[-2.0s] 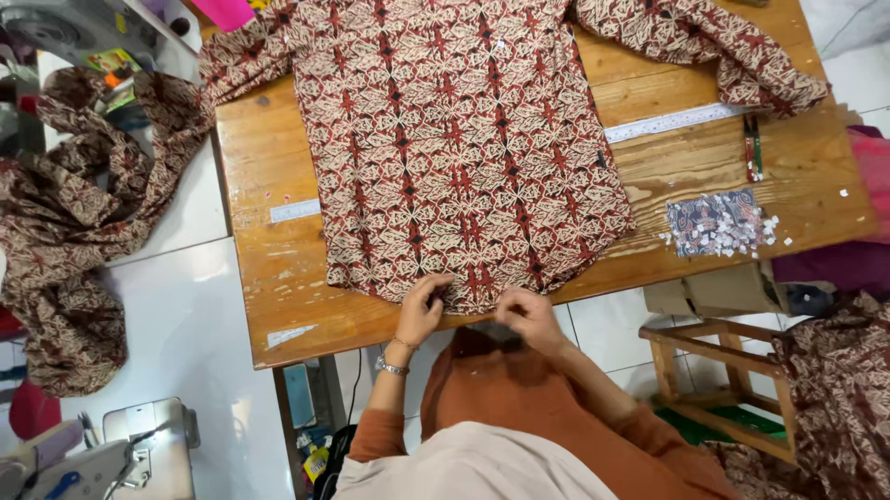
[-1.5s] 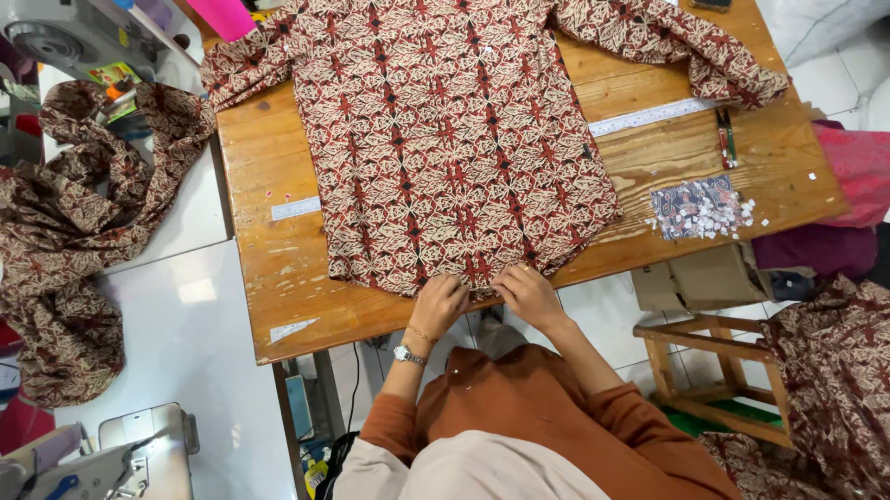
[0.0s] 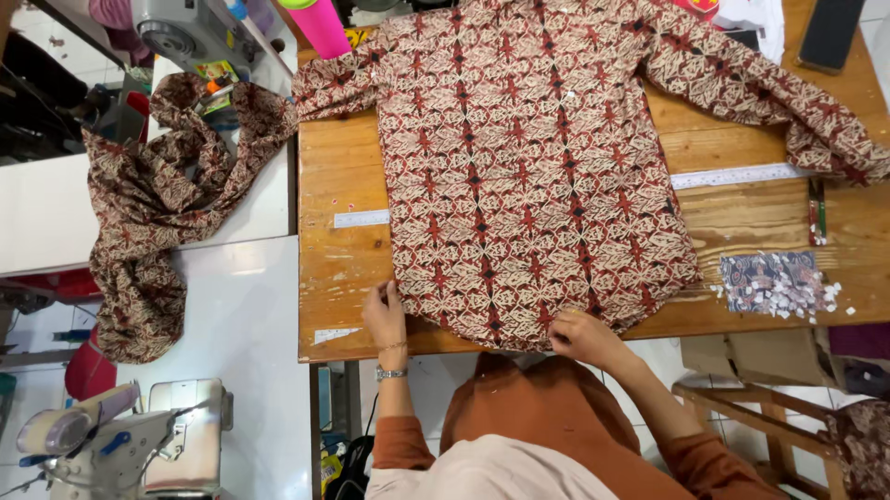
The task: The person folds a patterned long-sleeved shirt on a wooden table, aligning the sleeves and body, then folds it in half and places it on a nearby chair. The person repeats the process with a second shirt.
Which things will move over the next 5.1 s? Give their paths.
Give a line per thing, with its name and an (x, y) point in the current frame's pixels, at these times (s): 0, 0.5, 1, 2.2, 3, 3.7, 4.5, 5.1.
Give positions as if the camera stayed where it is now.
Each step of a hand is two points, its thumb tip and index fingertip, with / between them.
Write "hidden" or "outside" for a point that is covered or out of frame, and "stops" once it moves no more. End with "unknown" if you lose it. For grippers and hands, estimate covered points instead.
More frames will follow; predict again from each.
red and cream batik long-sleeved shirt: (526, 174) (523, 171) (526, 162) (539, 122) (530, 138) stops
left hand: (394, 284)/(387, 286) (506, 254)/(492, 237) (577, 241)/(558, 209) (659, 220)/(642, 177) (671, 255)/(678, 180) (676, 257)/(668, 171) stops
right hand: (555, 338)/(557, 335) (538, 347)/(543, 342) (656, 256)/(648, 240) (696, 218)/(696, 215) (679, 225)/(686, 224) (671, 201)/(678, 201) (704, 191)/(707, 189) (704, 191)/(708, 199)

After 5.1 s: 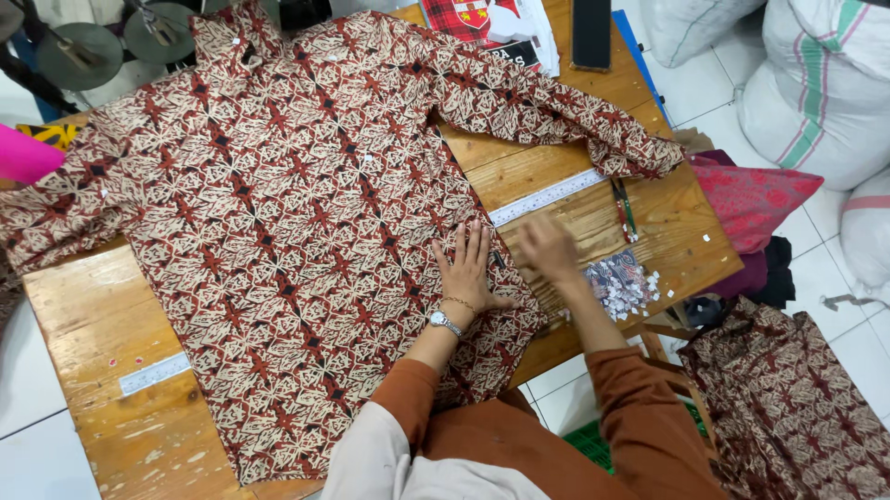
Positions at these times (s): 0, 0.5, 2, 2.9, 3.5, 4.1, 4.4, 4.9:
thread snips with black blades: (623, 210) (542, 236) (574, 230) (570, 241) stops
left hand: (515, 310)/(485, 226) (512, 274)/(489, 225) (513, 280)/(483, 222) (512, 280)/(483, 223) (511, 280)/(482, 222) (516, 283)/(485, 222) stops
right hand: (521, 229)/(528, 234) (539, 238)/(532, 227) (564, 226)/(560, 223) (510, 239)/(511, 245) (508, 258)/(512, 253) (603, 276)/(607, 276) (505, 267)/(511, 254) (530, 241)/(533, 248)

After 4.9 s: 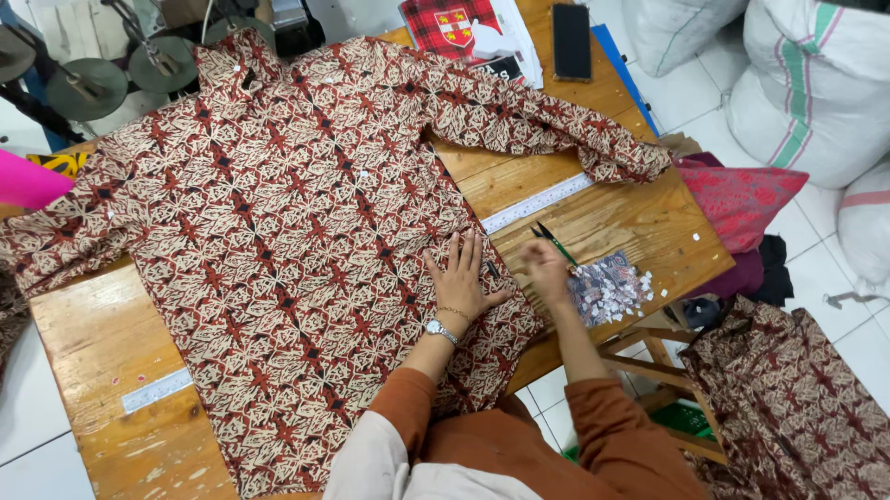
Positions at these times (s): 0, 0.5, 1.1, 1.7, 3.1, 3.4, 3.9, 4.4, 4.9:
red and cream batik long-sleeved shirt: (317, 261) (317, 261) (330, 276) (329, 345) (354, 306) (363, 315) stops
thread snips with black blades: (555, 244) (555, 244) (555, 244) (555, 244) (555, 244) (564, 221) (509, 244) (427, 239) (424, 237)
left hand: (513, 291)/(476, 231) (511, 291)/(475, 230) (389, 367)/(367, 333) (395, 419)/(377, 394) (306, 216)/(297, 206) (345, 214)/(337, 212) (408, 240)/(412, 231) (407, 240)/(415, 232) (400, 224)/(401, 222)
right hand: (521, 244)/(525, 252) (553, 222)/(549, 231) (491, 313)/(493, 284) (462, 398)/(446, 395) (409, 249)/(402, 224) (568, 219)/(576, 205) (503, 251)/(509, 240) (436, 252)/(441, 239) (440, 244)/(444, 235)

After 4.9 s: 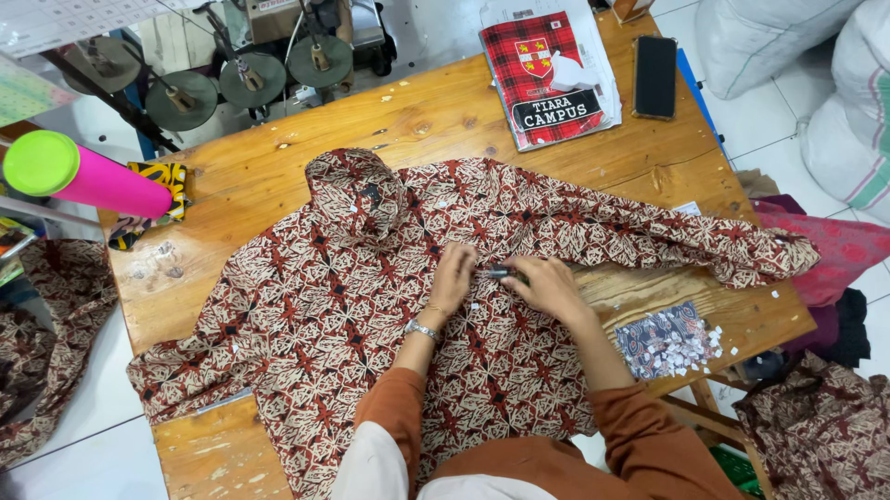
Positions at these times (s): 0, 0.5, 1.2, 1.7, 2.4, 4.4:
red and cream batik long-sleeved shirt: (414, 331) (414, 331) (414, 331) (414, 331) (414, 331) (385, 362)
thread snips with black blades: (498, 274) (495, 246) (590, 291) (654, 322) stops
left hand: (469, 254)/(470, 251) (482, 303)/(477, 284) (393, 266)/(369, 247) (405, 359)/(411, 339) (263, 412)/(240, 391) (534, 350)/(521, 315)
right hand: (507, 278)/(511, 269) (496, 260)/(496, 241) (595, 300)/(597, 275) (522, 306)/(538, 274) (491, 304)/(517, 262) (478, 364)/(449, 357)

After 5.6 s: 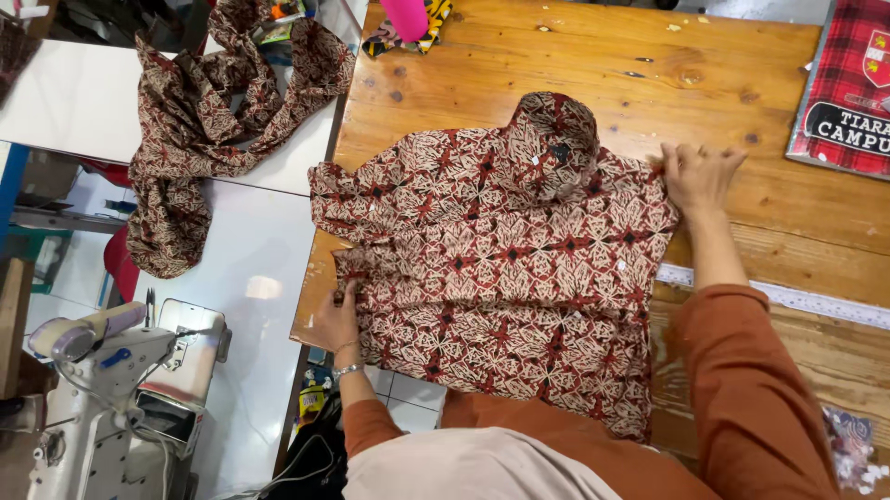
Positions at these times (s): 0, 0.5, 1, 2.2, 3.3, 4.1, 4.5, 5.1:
red and cream batik long-sleeved shirt: (508, 285) (508, 281) (498, 278) (548, 279) (554, 286) (528, 288) (529, 296) (534, 305)
left hand: (354, 281)/(334, 286) (360, 283)/(344, 298) (349, 285)/(336, 295) (425, 330)/(417, 336) (434, 337)/(431, 324) (430, 348)/(420, 324) (429, 351)/(419, 329) (312, 191)/(320, 188)
right hand: (672, 146)/(677, 158) (582, 316)/(594, 266) (693, 322)/(705, 315) (657, 270)/(660, 252) (574, 271)/(584, 246) (478, 309)/(474, 321) (438, 258)/(434, 261) (394, 357)/(406, 309)

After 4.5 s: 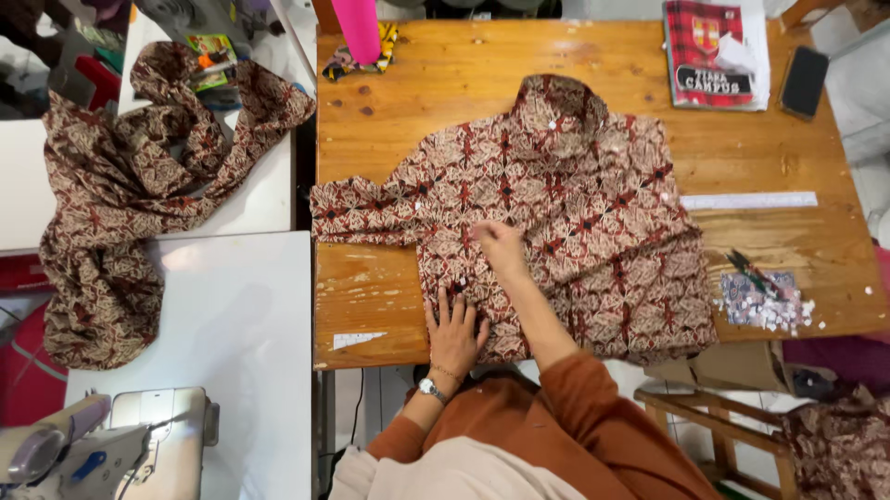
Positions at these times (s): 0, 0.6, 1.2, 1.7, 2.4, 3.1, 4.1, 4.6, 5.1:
thread snips with black blades: (751, 272) (751, 272) (751, 272) (751, 272) (751, 272) (770, 279) (634, 220) (803, 245) (817, 251)
left hand: (483, 316)/(467, 299) (346, 186)/(356, 180) (501, 200)/(482, 159) (453, 154)/(433, 137) (603, 214)/(618, 202) (611, 212)/(611, 211) (605, 208)/(602, 211) (590, 199)/(593, 198) (591, 202)/(596, 198)
right hand: (472, 229)/(470, 232) (453, 329)/(455, 281) (684, 318)/(688, 306) (683, 249)/(682, 246) (675, 253)/(673, 261) (777, 291)/(781, 284) (624, 224)/(627, 223) (785, 249)/(797, 252) (685, 209)/(686, 210)

